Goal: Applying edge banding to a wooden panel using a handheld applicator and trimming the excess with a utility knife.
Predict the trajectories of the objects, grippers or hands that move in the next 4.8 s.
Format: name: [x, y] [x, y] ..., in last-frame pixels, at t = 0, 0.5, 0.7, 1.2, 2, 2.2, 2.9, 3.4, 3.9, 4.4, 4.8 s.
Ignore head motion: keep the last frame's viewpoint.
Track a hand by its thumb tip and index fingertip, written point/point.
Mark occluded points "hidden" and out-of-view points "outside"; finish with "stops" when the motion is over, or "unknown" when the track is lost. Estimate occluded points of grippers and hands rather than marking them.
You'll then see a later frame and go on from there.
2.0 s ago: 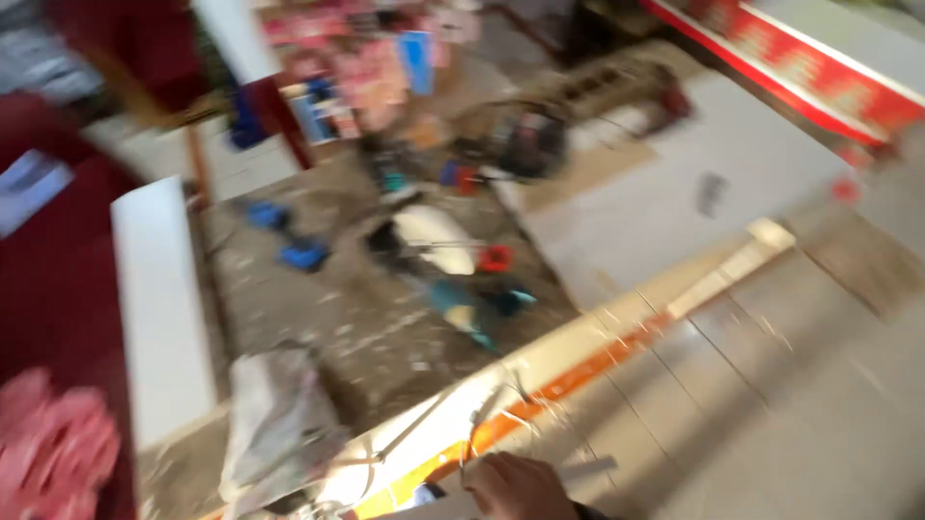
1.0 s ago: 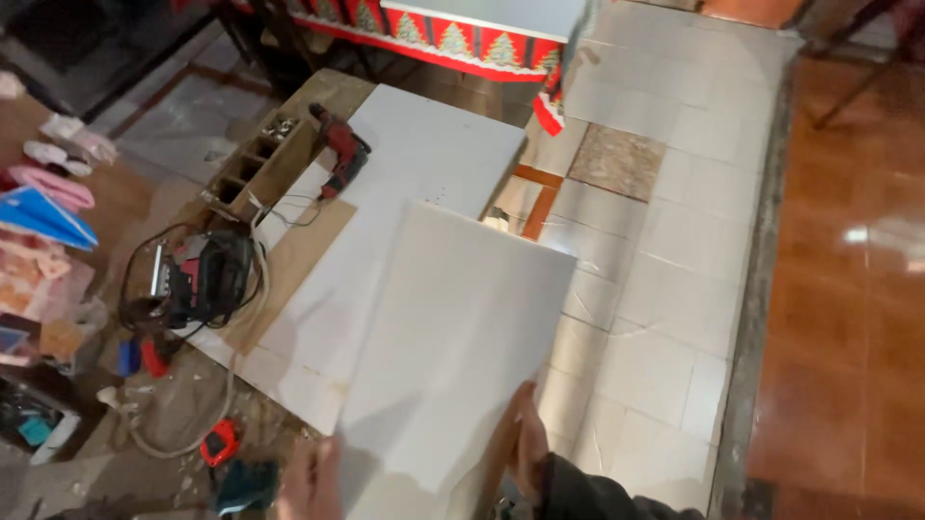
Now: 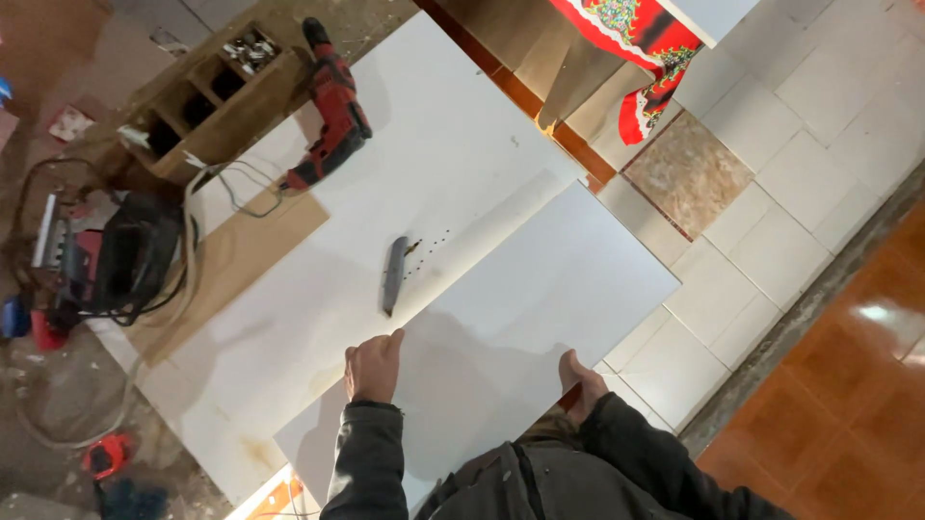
white rectangular wooden panel: [484, 347] [533, 309] [535, 300] [523, 292] [462, 266] [450, 270] [464, 244] stops
gray utility knife: [395, 274] [395, 274] [395, 274] [395, 274] [375, 339] [404, 344] [607, 218] [681, 153] [655, 113] [573, 72] [544, 71]
left hand: [400, 335]/[393, 351] [437, 311]/[431, 320] [434, 306]/[430, 311] [409, 291]/[394, 292] [390, 351]/[372, 352] [419, 359]/[402, 357] [600, 246]/[585, 229] [680, 179]/[661, 144] [561, 155]/[541, 147] [508, 149]/[478, 149] [507, 148]/[476, 151]
right hand: [573, 353]/[559, 360] [606, 320]/[593, 332] [599, 315]/[586, 330] [599, 304]/[591, 318] [542, 261]/[538, 286] [533, 257]/[524, 280] [637, 238]/[634, 219] [696, 165]/[668, 156] [652, 108]/[652, 127] [568, 81]/[564, 84] [548, 77]/[538, 81]

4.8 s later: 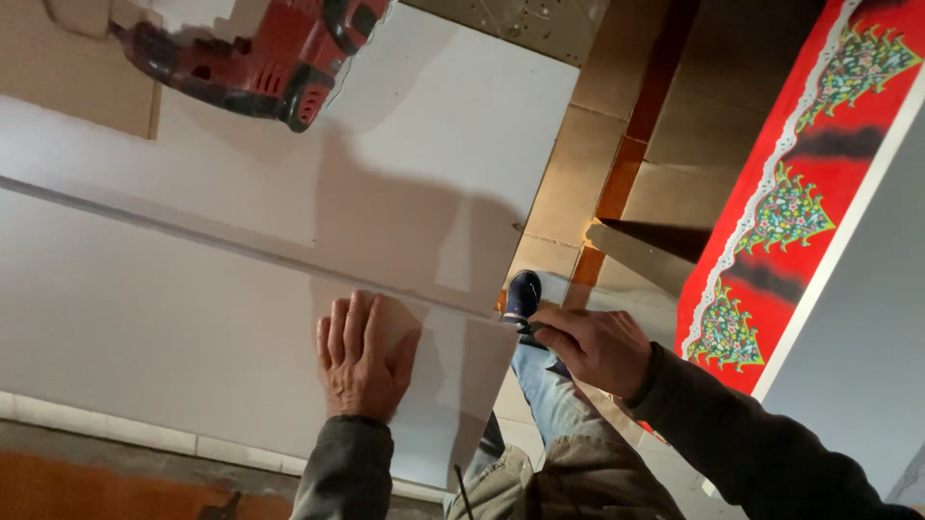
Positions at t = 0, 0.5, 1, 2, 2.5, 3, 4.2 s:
gray utility knife: [546, 329] [541, 329] [542, 330] [550, 358] [546, 371] [537, 388] [514, 415]
right hand: [541, 340]/[535, 321] [537, 338]/[533, 319] [537, 339]/[535, 323] [539, 357]/[536, 341] [533, 373]/[534, 361] [526, 388]/[526, 376] [504, 416]/[504, 402]

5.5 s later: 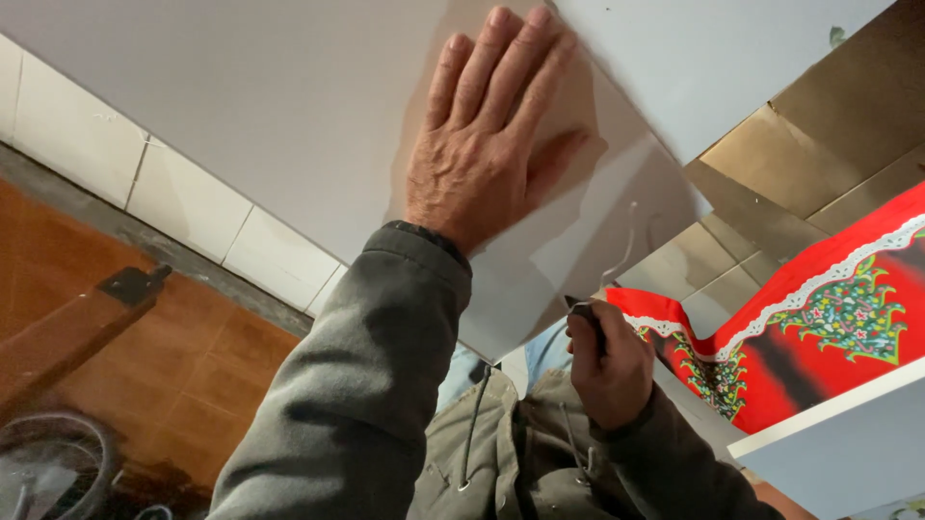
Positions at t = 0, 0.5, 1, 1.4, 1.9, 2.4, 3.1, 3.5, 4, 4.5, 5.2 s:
gray utility knife: [588, 321] [582, 327] [569, 334] [562, 342] [549, 350] [536, 357] [519, 370] [516, 371] [511, 377] [504, 378] [475, 404]
right hand: [576, 318]/[581, 312] [570, 325]/[572, 318] [559, 335]/[562, 324] [550, 342]/[553, 330] [538, 348]/[542, 340] [526, 356]/[529, 349] [510, 366]/[515, 359] [509, 368]/[513, 361] [505, 371]/[508, 366] [499, 375]/[498, 372] [488, 381]/[482, 372]

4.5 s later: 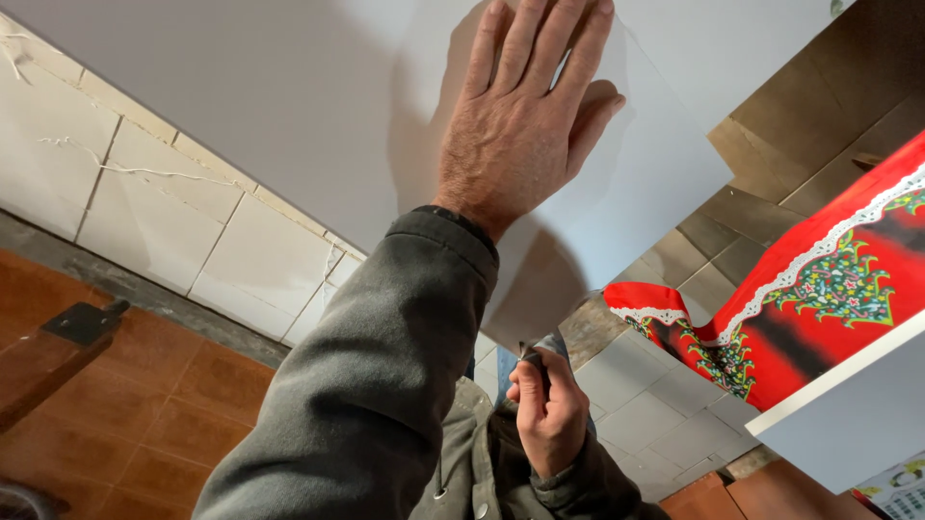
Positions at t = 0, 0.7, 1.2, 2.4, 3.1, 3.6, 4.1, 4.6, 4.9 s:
gray utility knife: [532, 368] [505, 398] [481, 392] [477, 382] [453, 367] [432, 348] [375, 310] [299, 255] [277, 242]
left hand: [619, 100]/[603, 5] [615, 102]/[598, 6] [615, 101]/[600, 5] [455, 166]/[504, 69] [459, 163]/[515, 63] [455, 165]/[513, 62] [460, 163]/[517, 58] [468, 150]/[518, 45] [466, 150]/[518, 45]
right hand: [527, 366]/[524, 363] [518, 372]/[509, 365] [511, 368]/[499, 360] [510, 379]/[501, 370] [494, 357]/[482, 352] [475, 341]/[461, 335] [412, 299]/[397, 298] [336, 244]/[319, 246] [312, 230]/[293, 232]

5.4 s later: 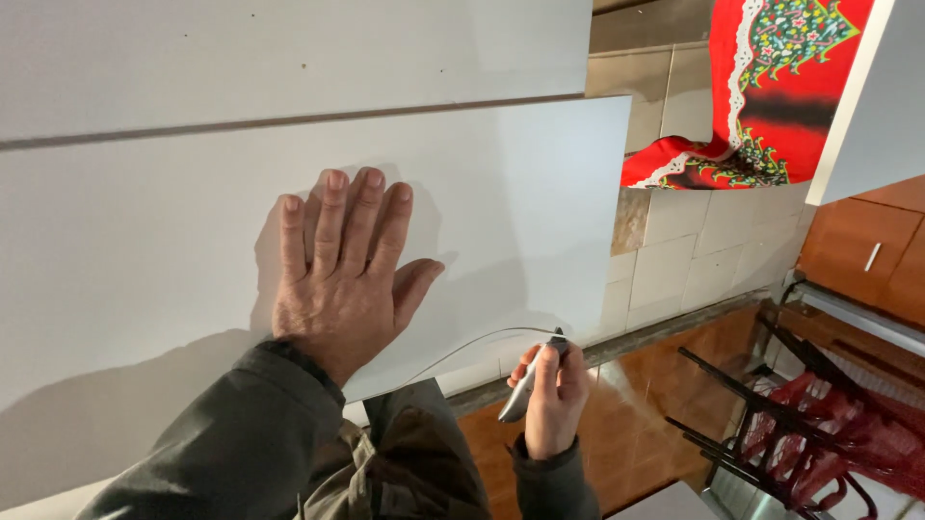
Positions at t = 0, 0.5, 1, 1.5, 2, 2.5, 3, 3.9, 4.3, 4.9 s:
gray utility knife: [532, 380] [414, 394] [394, 406] [384, 425] [364, 427] [340, 429] [309, 437] [255, 460] [228, 467] [201, 489]
left hand: [432, 271]/[402, 187] [431, 265]/[398, 182] [436, 264]/[403, 189] [315, 314]/[296, 231] [315, 314]/[296, 229] [314, 313]/[293, 229] [314, 308]/[286, 226] [308, 312]/[271, 226] [306, 315]/[259, 226] [308, 313]/[261, 231]
right hand: [547, 349]/[534, 353] [420, 389]/[416, 391] [392, 395]/[384, 397] [389, 397]/[379, 404] [369, 405]/[361, 409] [340, 414]/[330, 419] [310, 420]/[302, 423] [255, 439]/[245, 443] [229, 450]/[221, 452] [202, 458]/[198, 469]

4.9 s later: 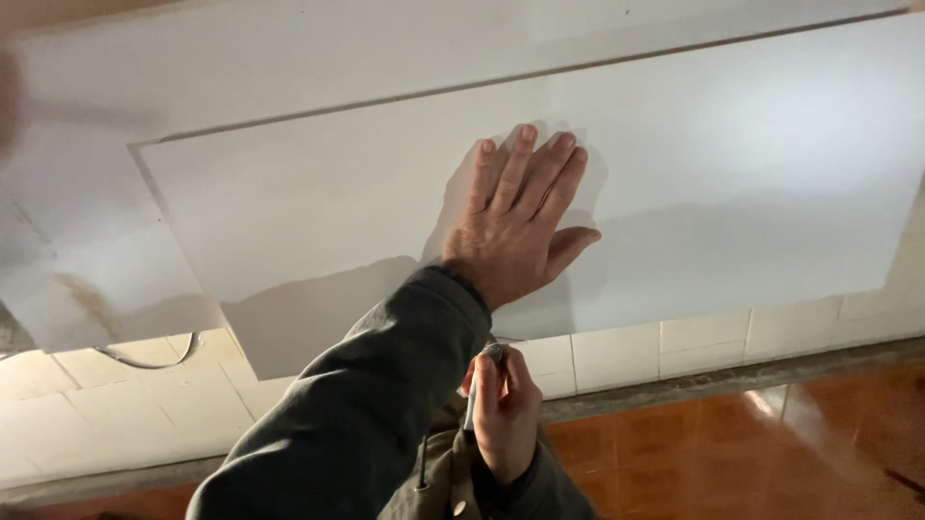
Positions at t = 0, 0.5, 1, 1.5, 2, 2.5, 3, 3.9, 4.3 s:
gray utility knife: [481, 380] [472, 384] [466, 388] [453, 387] [436, 387] [414, 390] [395, 394] [370, 394] [355, 396]
left hand: [599, 231]/[583, 149] [551, 259]/[555, 180] [394, 274]/[392, 198] [398, 276]/[393, 198] [400, 277]/[395, 200] [398, 277]/[390, 198] [396, 281]/[388, 202] [393, 281]/[384, 200] [392, 275]/[380, 194]
right hand: [483, 355]/[477, 365] [473, 359]/[467, 363] [471, 360]/[464, 364] [460, 360]/[453, 367] [442, 366]/[436, 369] [421, 368]/[415, 371] [403, 370]/[398, 376] [376, 372]/[371, 379] [364, 371]/[359, 378]

